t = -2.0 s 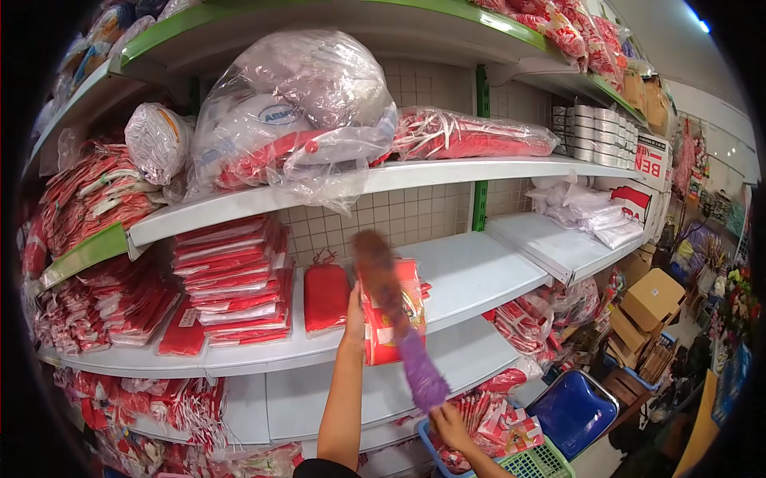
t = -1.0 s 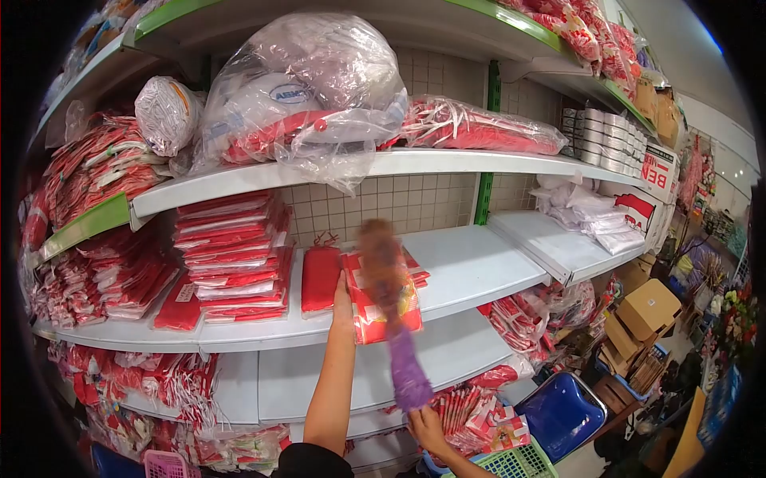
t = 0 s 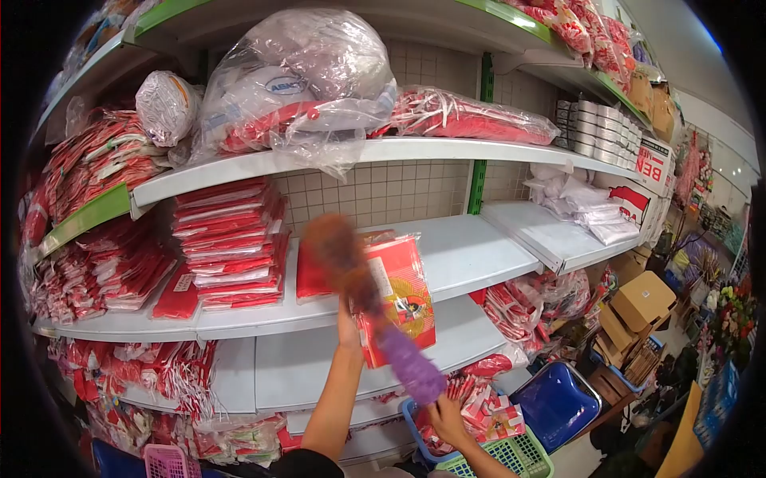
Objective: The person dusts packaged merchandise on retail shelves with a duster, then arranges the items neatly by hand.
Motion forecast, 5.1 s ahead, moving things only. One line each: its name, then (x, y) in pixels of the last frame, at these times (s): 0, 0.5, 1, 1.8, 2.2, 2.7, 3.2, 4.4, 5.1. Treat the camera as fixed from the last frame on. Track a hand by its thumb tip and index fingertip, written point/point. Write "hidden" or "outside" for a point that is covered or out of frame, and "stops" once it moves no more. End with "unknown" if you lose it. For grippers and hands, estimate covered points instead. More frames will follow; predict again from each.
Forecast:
purple and brown feather duster: (385, 331) (411, 357) (484, 322) (459, 303) (460, 351) (403, 349) (445, 341) (459, 242) (463, 251)
red flag packet with golden eagle emblem: (399, 299) (387, 353) (412, 356) (441, 388) (413, 356) (428, 344) (409, 331) (403, 331) (422, 255)
left hand: (340, 290)/(365, 278) (347, 337)/(373, 324) (374, 337)/(403, 331) (433, 357)/(451, 351) (392, 343)/(425, 336) (398, 333)/(441, 331) (396, 318)/(437, 315) (384, 303)/(423, 306) (388, 248)/(382, 234)
right hand: (431, 399)/(433, 401) (446, 429)/(451, 428) (472, 401)/(468, 404) (456, 392)/(466, 378) (456, 429)/(459, 428) (452, 419)/(456, 419) (448, 425)/(453, 425) (478, 279)/(484, 266) (434, 293)/(452, 265)

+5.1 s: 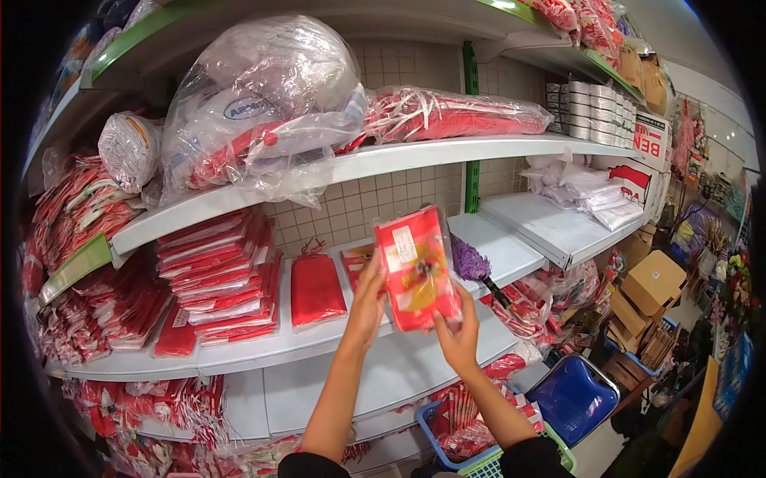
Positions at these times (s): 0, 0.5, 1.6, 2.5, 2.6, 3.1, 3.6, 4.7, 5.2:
purple and brown feather duster: (468, 258) (468, 258) (468, 258) (468, 258) (468, 258) (468, 258) (468, 258) (416, 330) (451, 356)
red flag packet with golden eagle emblem: (418, 270) (375, 266) stops
red flag packet with golden eagle emblem: (529, 416) (529, 416) (529, 416) (526, 417) (526, 418) (535, 408) (511, 413) (395, 339) (404, 349)
left hand: (379, 269)/(372, 252) (358, 272)/(358, 246) (474, 394)/(486, 380) (483, 439)/(490, 420) (482, 439)/(489, 420) (491, 426)/(493, 417) (492, 366)/(517, 383) (353, 349)/(377, 334) (357, 354)/(381, 338)
right hand: (433, 313)/(450, 281) (392, 274)/(403, 258) (491, 407)/(503, 390) (515, 436)/(530, 435) (514, 435)/(525, 435) (546, 413)/(543, 406) (535, 390)/(522, 387) (478, 387)/(483, 378) (503, 421)/(509, 410)

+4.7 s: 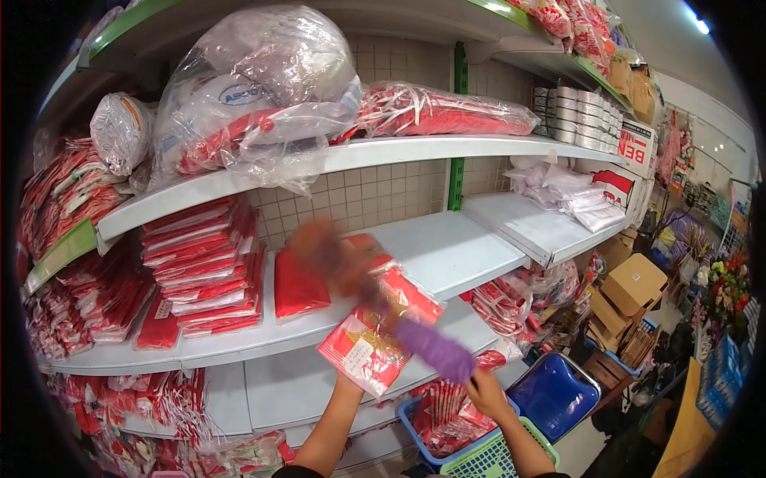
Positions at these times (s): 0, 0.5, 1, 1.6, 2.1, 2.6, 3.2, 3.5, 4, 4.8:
purple and brown feather duster: (399, 324) (433, 350) (410, 402) (385, 413) (374, 412) (458, 346) (510, 318) (496, 311) (373, 375) (426, 375)
red flag packet with golden eagle emblem: (379, 332) (390, 342) (404, 336) (444, 384) (420, 395) (412, 410) (451, 427) (461, 424) (473, 416) (426, 397)
left hand: (336, 342)/(360, 327) (342, 346)/(365, 330) (336, 348)/(369, 330) (370, 379)/(405, 366) (347, 382)/(384, 369) (346, 380)/(386, 371) (378, 379)/(419, 379) (393, 385)/(419, 392) (413, 408)/(448, 407) (381, 386)/(414, 368)
right hand: (462, 380)/(467, 371) (487, 414)/(492, 404) (492, 427)/(500, 424) (481, 442)/(488, 439) (464, 447)/(471, 441) (478, 437)/(483, 436) (530, 395)/(494, 400) (503, 410)/(496, 395) (435, 458)/(439, 433) (486, 438)/(491, 432)

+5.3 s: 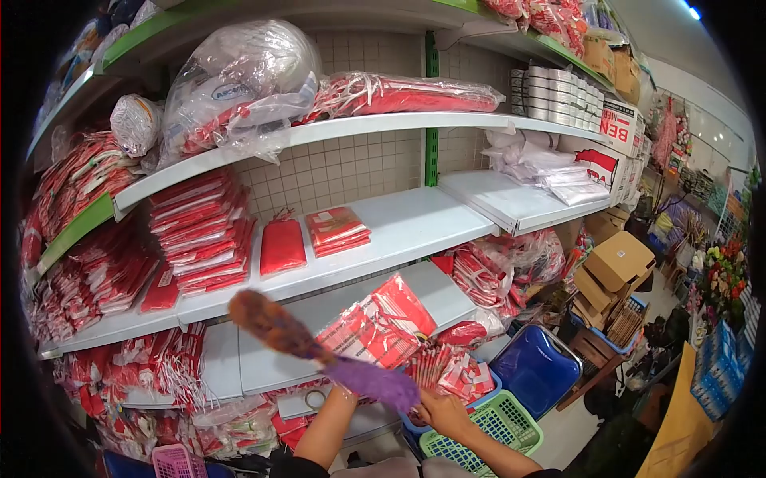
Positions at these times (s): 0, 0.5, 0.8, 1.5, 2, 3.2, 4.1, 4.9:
purple and brown feather duster: (333, 363) (408, 317) (359, 333) (356, 331) (410, 220) (415, 231) stops
red flag packet with golden eagle emblem: hidden hidden hidden hidden hidden (364, 231) (333, 224) (336, 226)
right hand: (417, 403)/(421, 389) (440, 398)/(444, 392) (432, 389)/(437, 382) (420, 383)/(424, 373) (429, 257)/(432, 238) (397, 227)/(392, 226) (353, 229)/(355, 216) (420, 332)/(419, 321)

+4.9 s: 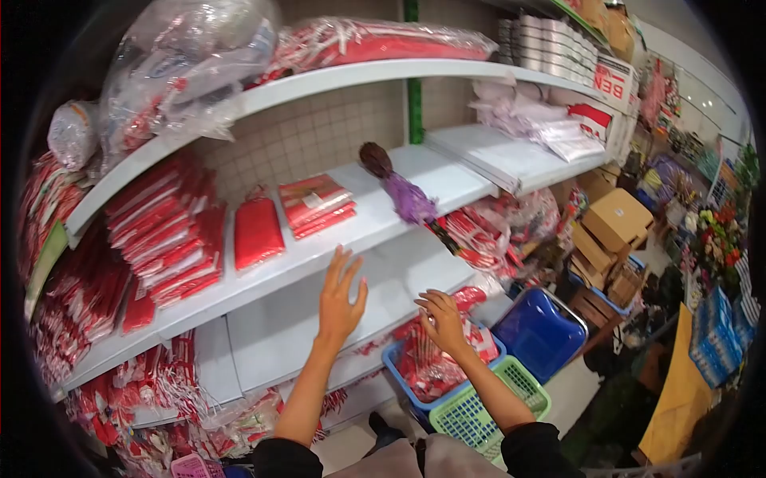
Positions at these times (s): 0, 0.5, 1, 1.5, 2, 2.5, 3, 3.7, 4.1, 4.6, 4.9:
purple and brown feather duster: (405, 194) (405, 194) (405, 194) (405, 194) (405, 194) (405, 194) (405, 194) (405, 194) (405, 194) (367, 270) (384, 301)
red bunting packet with black letters and ribbons: hidden (474, 345) (474, 345) (478, 343) (477, 347) (474, 350) (466, 339) (386, 323) (337, 287) (336, 284) (354, 295)
left hand: (362, 282)/(361, 259) (441, 380)/(444, 360) (443, 380)/(448, 360) (444, 387)/(448, 364) (446, 388)/(451, 371) (445, 374)/(449, 368) (427, 330)/(440, 337) (337, 297)/(365, 292) (297, 278)/(325, 271) (307, 275)/(336, 268) (321, 288)/(351, 283)
right hand: (423, 313)/(421, 301) (463, 390)/(464, 380) (466, 373)/(470, 364) (465, 362)/(476, 358) (470, 366)/(482, 360) (486, 362)/(489, 357) (494, 352)/(486, 343) (431, 309)/(416, 297) (413, 213)/(421, 182) (427, 333)/(432, 321) (442, 370)/(451, 366)

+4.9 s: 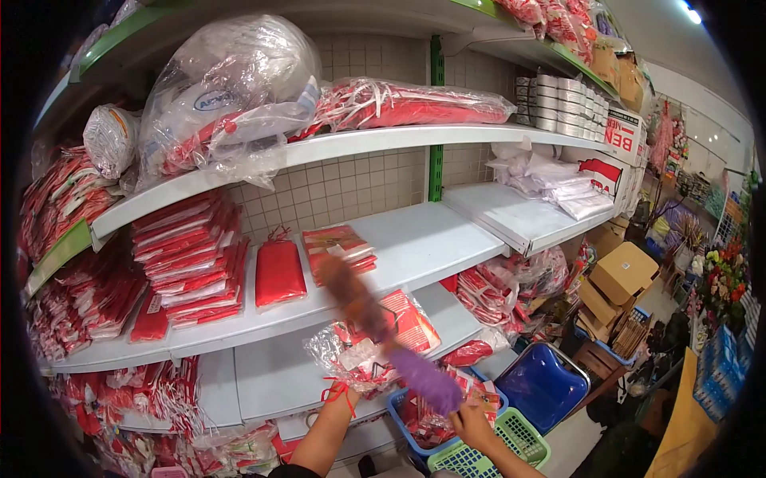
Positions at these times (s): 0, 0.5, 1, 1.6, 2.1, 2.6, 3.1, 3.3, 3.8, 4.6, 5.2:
purple and brown feather duster: (395, 350) (373, 362) (363, 389) (398, 346) (474, 303) (507, 282) (388, 352) (358, 378) (411, 342) (352, 355) (405, 262)
red bunting packet with black letters and ribbons: (370, 343) (390, 359) (379, 350) (366, 350) (396, 388) (442, 365) (377, 360) (384, 353) (369, 356) (387, 353) (345, 354)
left hand: (338, 334)/(367, 332) (337, 358)/(367, 357) (328, 348)/(364, 346) (327, 341)/(368, 340) (354, 351)/(394, 370) (370, 364)/(409, 367) (355, 345)/(392, 338) (358, 346)/(396, 340) (343, 344)/(381, 334) (364, 354)/(403, 348) (318, 336)/(356, 322)
right hand: (446, 417)/(455, 413) (436, 432)/(441, 419) (446, 433)/(451, 427) (442, 428)/(447, 419) (466, 384)/(458, 378) (453, 385)/(468, 364) (434, 430)/(437, 421) (435, 440)/(441, 437) (441, 434)/(447, 435) (424, 426)/(433, 425) (426, 345)/(429, 334)

